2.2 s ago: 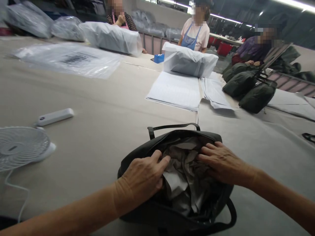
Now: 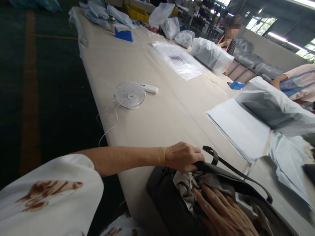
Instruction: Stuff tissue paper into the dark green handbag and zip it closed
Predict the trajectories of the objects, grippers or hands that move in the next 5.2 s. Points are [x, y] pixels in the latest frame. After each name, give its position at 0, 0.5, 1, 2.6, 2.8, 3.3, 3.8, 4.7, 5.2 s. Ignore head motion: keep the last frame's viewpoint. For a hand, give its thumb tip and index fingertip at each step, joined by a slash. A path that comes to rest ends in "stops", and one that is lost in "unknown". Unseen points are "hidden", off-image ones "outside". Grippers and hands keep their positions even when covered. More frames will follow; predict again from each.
dark green handbag: [217, 206] [216, 203] [216, 212] outside [221, 232] [224, 208] [263, 230] [251, 218] [254, 233]
crumpled tissue paper: [217, 200] [235, 216] [238, 220] hidden [230, 229] [249, 222] outside outside outside
left hand: [198, 171]/[203, 165] [193, 198]/[189, 206] [180, 224]/[182, 213] [191, 160]/[191, 162] [192, 161]/[191, 162] [205, 183]/[223, 189] [265, 232]/outside [252, 234]/outside outside/[302, 223]
right hand: [205, 212]/[193, 192] [187, 207]/[183, 190] [187, 201]/[183, 173] unknown

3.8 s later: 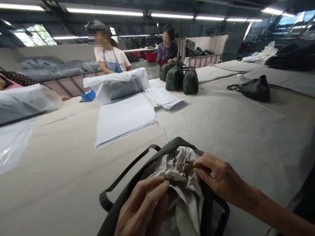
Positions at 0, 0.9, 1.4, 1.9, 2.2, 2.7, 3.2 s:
dark green handbag: [162, 197] [170, 176] [176, 184] [165, 185] [169, 184] [163, 191] [157, 201]
crumpled tissue paper: [177, 184] [186, 168] [180, 180] [187, 177] [190, 175] [167, 181] [159, 194]
left hand: [160, 202]/[170, 186] [179, 180]/[187, 164] [177, 157]/[171, 142] unknown
right hand: [198, 169]/[196, 171] [202, 173]/[205, 177] [200, 170]/[200, 176] [197, 167]/[199, 177] [200, 169]/[205, 179] [201, 167]/[211, 179] [199, 161]/[204, 171]

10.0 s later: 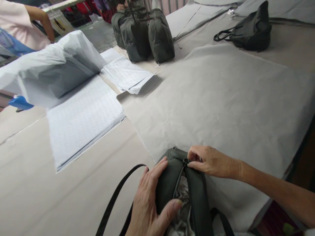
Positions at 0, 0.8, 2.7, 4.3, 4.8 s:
dark green handbag: [181, 195] [181, 197] [127, 202] [138, 191] outside
crumpled tissue paper: [181, 206] [180, 209] [131, 205] hidden outside
left hand: [177, 198]/[166, 165] [169, 191]/[166, 165] unknown
right hand: [190, 165]/[191, 163] [188, 167]/[197, 171] [115, 140]/[136, 135] outside outside

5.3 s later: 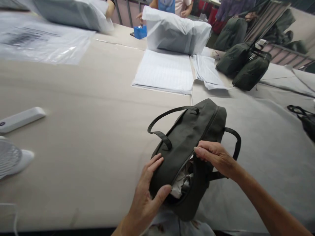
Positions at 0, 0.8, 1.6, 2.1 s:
crumpled tissue paper: [182, 182] [181, 184] [173, 180] hidden
left hand: [166, 182]/[162, 161] [165, 188]/[163, 164] [167, 169]/[175, 166] [207, 137]/[216, 132]
right hand: [195, 148]/[201, 159] [192, 148]/[200, 159] [187, 147]/[192, 156] [189, 157]/[192, 162]

